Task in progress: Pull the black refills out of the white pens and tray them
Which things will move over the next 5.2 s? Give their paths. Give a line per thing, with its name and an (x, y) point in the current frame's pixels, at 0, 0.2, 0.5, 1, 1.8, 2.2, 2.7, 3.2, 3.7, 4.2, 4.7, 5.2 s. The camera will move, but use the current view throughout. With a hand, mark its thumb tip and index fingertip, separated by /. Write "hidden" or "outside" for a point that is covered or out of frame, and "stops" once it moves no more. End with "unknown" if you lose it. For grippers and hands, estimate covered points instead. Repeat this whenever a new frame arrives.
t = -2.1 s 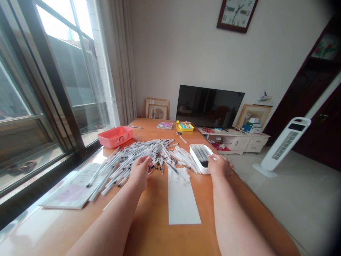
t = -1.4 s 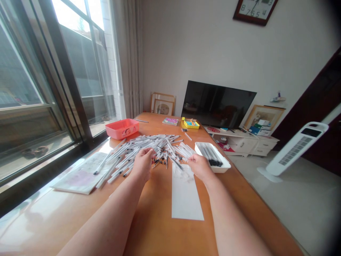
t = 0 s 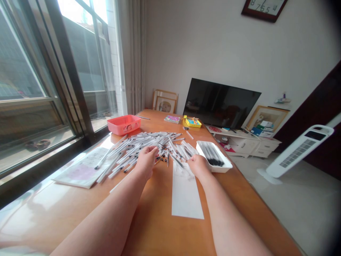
translucent white pen barrel: (185, 156) (184, 157) (175, 156) (166, 150) (166, 149) (167, 156) (170, 160) (179, 161) (180, 161) (180, 161) (171, 152) (166, 150)
thin black pen refill: hidden hidden hidden hidden (177, 161) (173, 159) (188, 146) (197, 146) (193, 149) (185, 157) hidden hidden
left hand: (161, 147)/(158, 149) (163, 150)/(161, 150) (170, 151)/(170, 152) (166, 149)/(165, 152) (167, 150)/(165, 154) (169, 151)/(170, 153) (176, 155)/(174, 160) (183, 165)/(178, 171) (182, 166)/(179, 171) (183, 165)/(180, 171) (176, 156)/(174, 162) (171, 152)/(170, 156)
right hand: (190, 162)/(190, 165) (189, 159)/(188, 162) (181, 158)/(180, 162) (185, 163)/(186, 164) (184, 166)/(184, 167) (177, 165)/(178, 167) (185, 156)/(186, 156) (194, 148)/(195, 148) (189, 151)/(189, 152) (192, 150)/(189, 151) (193, 165)/(192, 165) (192, 167)/(188, 165)

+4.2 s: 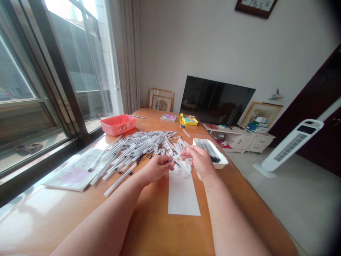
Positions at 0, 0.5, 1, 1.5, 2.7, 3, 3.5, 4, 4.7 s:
translucent white pen barrel: (175, 159) (166, 151) (161, 149) (156, 146) (151, 144) (152, 144) (164, 156) (171, 159) (171, 159)
small black pen tip: hidden hidden hidden hidden hidden (159, 156) (177, 153) (180, 154) (179, 155)
left hand: (178, 164)/(175, 169) (171, 155)/(169, 160) (166, 151)/(166, 155) (162, 148)/(161, 150) (155, 146)/(157, 149) (155, 146)/(157, 150) (168, 156)/(169, 161) (171, 163)/(170, 168) (171, 164)/(172, 168)
right hand: (187, 148)/(184, 149) (189, 163)/(188, 163) (188, 165)/(184, 163) (182, 162)/(178, 160) (161, 159)/(162, 160) (161, 159)/(161, 158) (180, 149)/(183, 148) (181, 153)/(182, 153) (180, 156)/(181, 155)

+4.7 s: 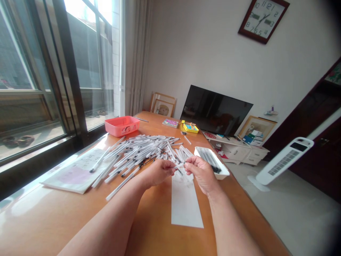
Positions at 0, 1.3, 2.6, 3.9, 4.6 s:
right hand: (186, 163)/(187, 163) (186, 163)/(189, 171) stops

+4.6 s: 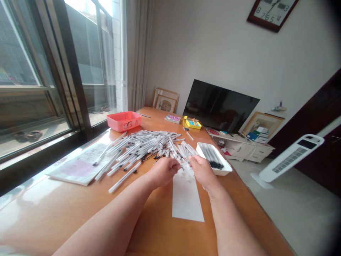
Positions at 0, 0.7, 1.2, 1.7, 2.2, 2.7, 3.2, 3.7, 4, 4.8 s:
translucent white pen barrel: (183, 164) (184, 162) (183, 159) (189, 155) (192, 153) (192, 153) (190, 153) (183, 153) (179, 153) (174, 156)
left hand: (180, 167)/(177, 174) (180, 166)/(177, 172) (167, 150)/(167, 149) (162, 155)/(165, 150) (167, 160)/(169, 157) (164, 163)/(169, 158) (170, 152)/(170, 154) (166, 147)/(165, 147) (165, 147)/(165, 147) (171, 148)/(169, 147)
right hand: (190, 157)/(192, 166) (190, 155)/(188, 167) (196, 153)/(193, 159) (202, 152)/(199, 157) (205, 150)/(202, 157) (205, 150)/(202, 155) (203, 150)/(200, 155) (196, 152)/(193, 154) (194, 153)/(191, 155) (179, 163)/(175, 158)

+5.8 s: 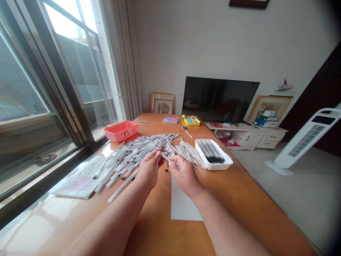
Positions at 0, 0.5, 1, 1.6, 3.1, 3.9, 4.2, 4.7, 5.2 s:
translucent white pen barrel: (167, 158) (166, 157) (197, 148) (214, 147) hidden hidden hidden hidden hidden
translucent white pen barrel: hidden hidden hidden hidden hidden hidden (176, 165) (175, 161) (165, 158)
left hand: (162, 151)/(162, 149) (158, 150)/(156, 148) (158, 149)/(154, 146) (160, 151)/(157, 150) (156, 151)/(155, 150) (159, 152)/(158, 152) (160, 152)/(158, 152) (161, 151)/(160, 153) (165, 152)/(163, 157)
right hand: (171, 164)/(168, 163) (174, 160)/(174, 160) (197, 148)/(198, 148) (219, 150)/(218, 150) (184, 168)/(184, 169) (179, 169)/(181, 171) (180, 169)/(182, 171) (181, 166)/(183, 168) (182, 163)/(184, 165)

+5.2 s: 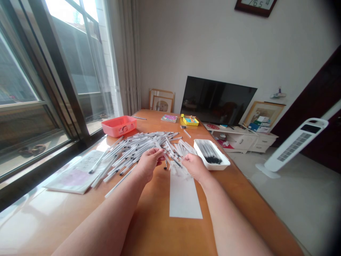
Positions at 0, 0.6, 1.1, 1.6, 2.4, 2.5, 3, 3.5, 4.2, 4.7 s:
translucent white pen barrel: (166, 156) (165, 156) (166, 160) (171, 164) (173, 166) (173, 166) (173, 167) (170, 159) (161, 155) (170, 156)
thin black pen refill: (176, 162) (175, 163) (172, 159) (173, 159) (195, 147) (195, 147) (188, 151) hidden hidden hidden
small black pen tip: (165, 169) (165, 169) (165, 169) (165, 169) hidden hidden hidden hidden (163, 171) (180, 152)
left hand: (166, 150)/(164, 155) (165, 150)/(162, 155) (166, 151)/(166, 154) (169, 152)/(170, 155) (179, 164)/(180, 168) (180, 164)/(180, 168) (179, 164)/(180, 167) (174, 159)/(175, 162) (166, 152)/(167, 153) (173, 157)/(173, 160)
right hand: (182, 161)/(183, 164) (181, 169)/(182, 169) (179, 165)/(179, 166) (175, 164)/(175, 166) (194, 148)/(195, 149) (194, 148)/(195, 149) (185, 154)/(183, 157) (188, 154)/(185, 154) (164, 169)/(166, 172) (182, 152)/(181, 151)

